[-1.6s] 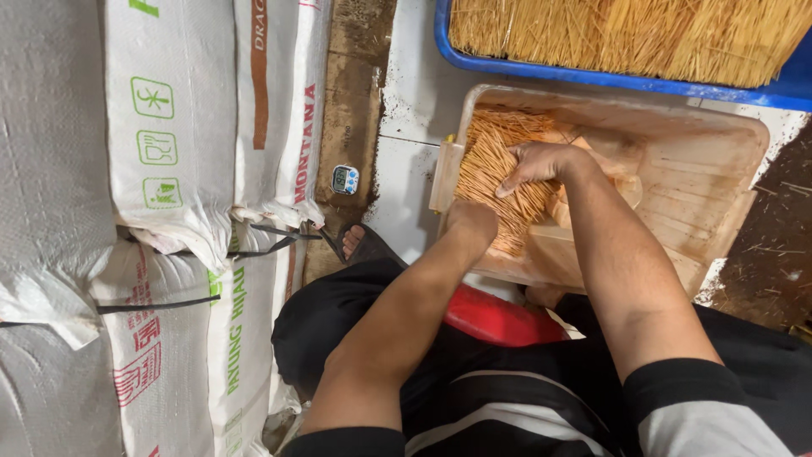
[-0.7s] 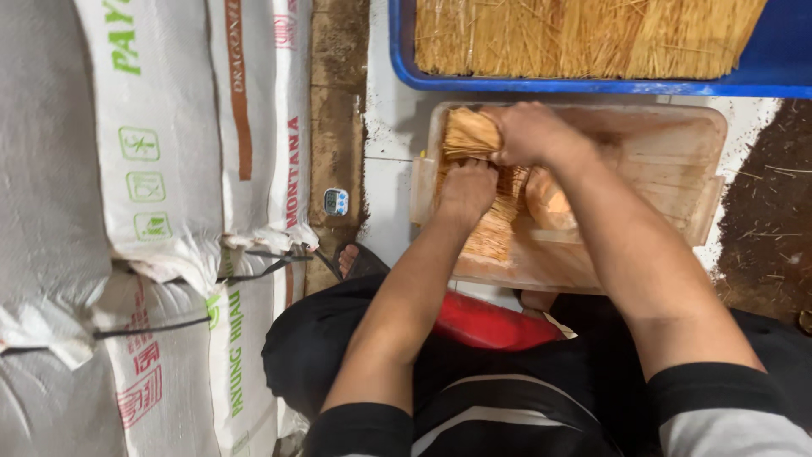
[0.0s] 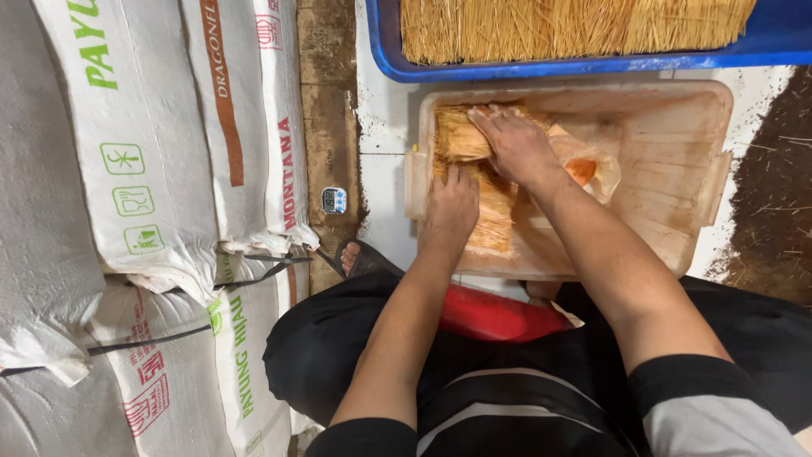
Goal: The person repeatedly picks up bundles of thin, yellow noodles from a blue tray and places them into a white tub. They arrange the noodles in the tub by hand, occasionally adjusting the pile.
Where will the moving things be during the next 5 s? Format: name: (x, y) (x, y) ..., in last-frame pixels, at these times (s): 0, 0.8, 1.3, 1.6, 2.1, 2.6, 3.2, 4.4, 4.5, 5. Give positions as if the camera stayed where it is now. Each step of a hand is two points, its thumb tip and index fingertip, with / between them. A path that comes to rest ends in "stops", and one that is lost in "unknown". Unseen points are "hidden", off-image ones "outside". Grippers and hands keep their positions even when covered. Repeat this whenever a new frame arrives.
bundle of thin yellow noodles: (486, 218) (486, 218) (486, 218) (486, 218) (486, 218) (486, 218) (479, 218) (471, 224) stops
left hand: (473, 192)/(469, 176) (471, 197)/(470, 184) (474, 200)/(472, 192) (470, 211)/(473, 198) (475, 229)/(471, 192) (466, 218)/(470, 191) (464, 211)/(465, 196) (437, 210)/(453, 167) (436, 209)/(454, 167) (432, 215)/(452, 169)
right hand: (495, 154)/(475, 113) (492, 152)/(471, 110) (491, 154)/(474, 110) (480, 156)/(463, 115) (536, 107)/(553, 95) (547, 132)/(538, 132) (482, 229)/(478, 200) (470, 242)/(466, 206) (471, 244)/(471, 217) (469, 246)/(471, 217)

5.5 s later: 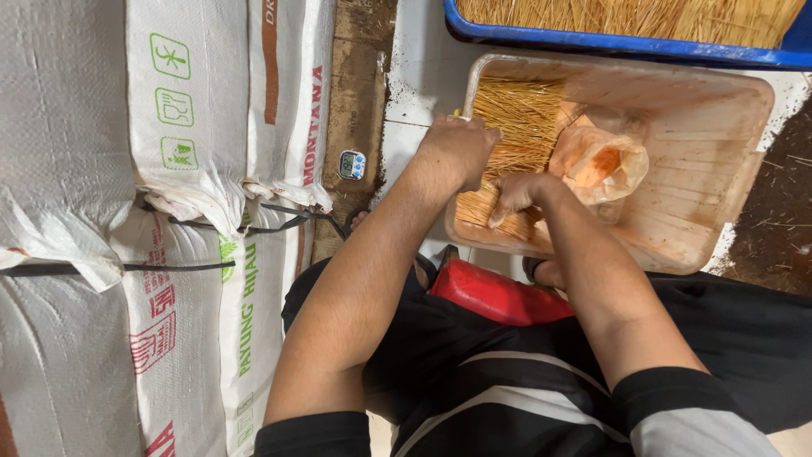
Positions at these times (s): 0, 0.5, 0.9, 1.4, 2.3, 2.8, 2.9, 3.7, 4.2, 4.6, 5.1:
bundle of thin yellow noodles: (496, 208) (507, 212) (506, 187) (510, 154) (499, 193) (499, 193) (499, 193) (499, 193) (499, 193) (499, 193) hidden
left hand: (462, 181)/(493, 140) (491, 214)/(490, 203) (494, 226)/(493, 223) (494, 194)/(499, 180) (479, 164)/(504, 122) (476, 163)/(497, 125) (474, 162)/(499, 124) (472, 155)/(501, 121) (469, 154)/(495, 125) (467, 147)/(496, 117) (464, 144)/(491, 116)
right hand: (491, 225)/(496, 187) (504, 223)/(491, 199) (511, 202)/(507, 172) (522, 177)/(515, 152) (564, 157)/(551, 158) (490, 211)/(493, 204) (494, 220)/(492, 217) (497, 183)/(498, 174) (508, 164)/(509, 159) (518, 155)/(517, 143) (530, 122)/(529, 116)

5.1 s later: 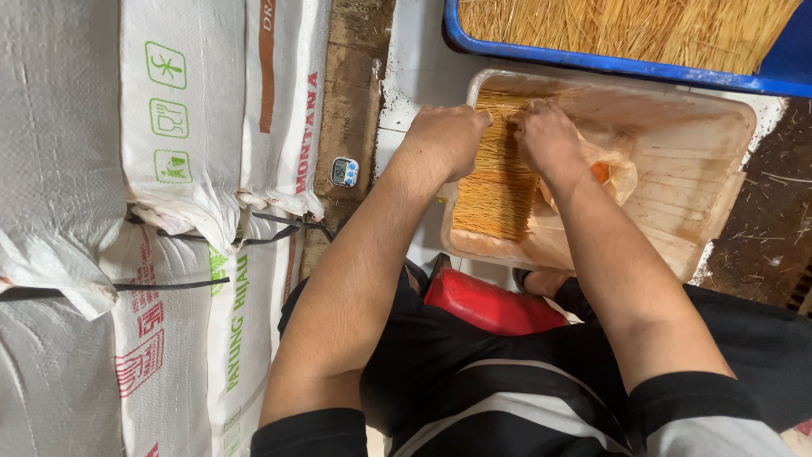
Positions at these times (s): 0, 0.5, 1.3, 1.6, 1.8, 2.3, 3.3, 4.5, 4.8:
right hand: (519, 132)/(518, 125) (527, 126)/(535, 120) (494, 174)/(513, 103) (498, 181)/(507, 110) (499, 182)/(506, 123) (521, 122)/(518, 110) (516, 111)/(513, 107) (563, 138)/(538, 143) (551, 158)/(529, 162)

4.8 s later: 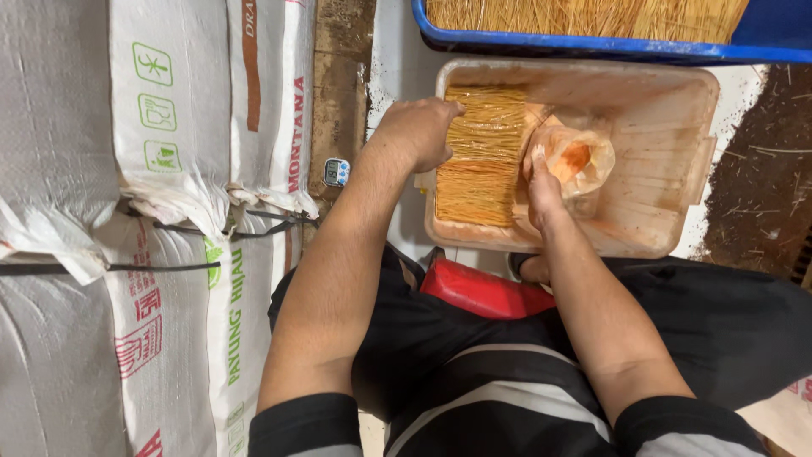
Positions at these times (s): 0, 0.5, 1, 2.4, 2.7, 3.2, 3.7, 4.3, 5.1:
left hand: (445, 155)/(459, 107) (446, 156)/(459, 109) (441, 152)/(459, 108) (430, 148)/(462, 110) (429, 148)/(462, 112) (431, 148)/(462, 112) (431, 144)/(462, 110) (432, 143)/(461, 109) (473, 120)/(476, 115)
right hand: (535, 148)/(516, 154) (520, 185)/(518, 205) (512, 183)/(522, 188) (478, 203)/(472, 184) (477, 221)/(471, 183) (485, 189)/(476, 167) (475, 187)/(471, 177) (480, 158)/(482, 143) (493, 125)/(494, 101)

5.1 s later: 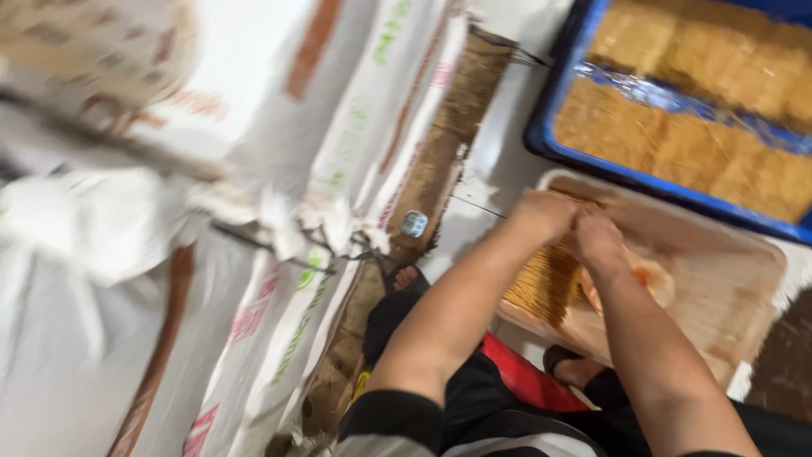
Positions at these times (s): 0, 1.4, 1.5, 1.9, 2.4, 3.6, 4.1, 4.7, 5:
left hand: (562, 222)/(564, 219) (526, 216)/(546, 198) (526, 219)/(545, 198) (527, 220)/(544, 199) (528, 223)/(543, 199) (523, 217)/(545, 199) (524, 219)/(545, 201) (558, 180)/(571, 150) (557, 189)/(572, 162)
right hand: (569, 231)/(575, 212) (627, 216)/(617, 217) (623, 234)/(612, 237) (610, 262)/(582, 259) (599, 281)/(582, 294) (509, 285)/(504, 286) (504, 286)/(506, 282) (564, 243)/(565, 239) (580, 283)/(571, 295)

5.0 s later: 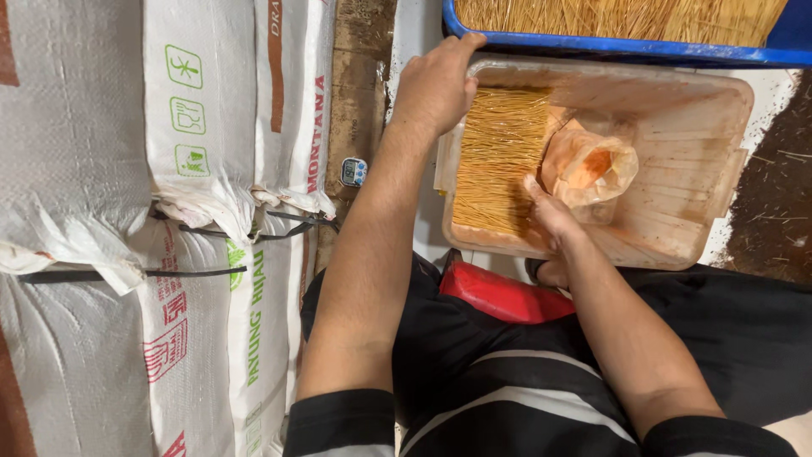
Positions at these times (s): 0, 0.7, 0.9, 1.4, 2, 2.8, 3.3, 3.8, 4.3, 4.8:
left hand: (470, 80)/(476, 39) (469, 95)/(477, 54) (466, 94)/(475, 56) (464, 98)/(474, 64) (450, 100)/(455, 55) (455, 108)/(467, 68) (457, 111)/(470, 71) (456, 112)/(471, 74) (461, 113)/(476, 76) (463, 100)/(441, 70)
right hand: (534, 174)/(533, 188) (480, 223)/(478, 213) (490, 208)/(492, 185) (486, 216)/(489, 185) (492, 213)/(480, 191) (491, 215)/(474, 183) (491, 199)/(484, 179) (494, 177)/(492, 169) (495, 176)/(493, 170) (588, 90)/(588, 83)

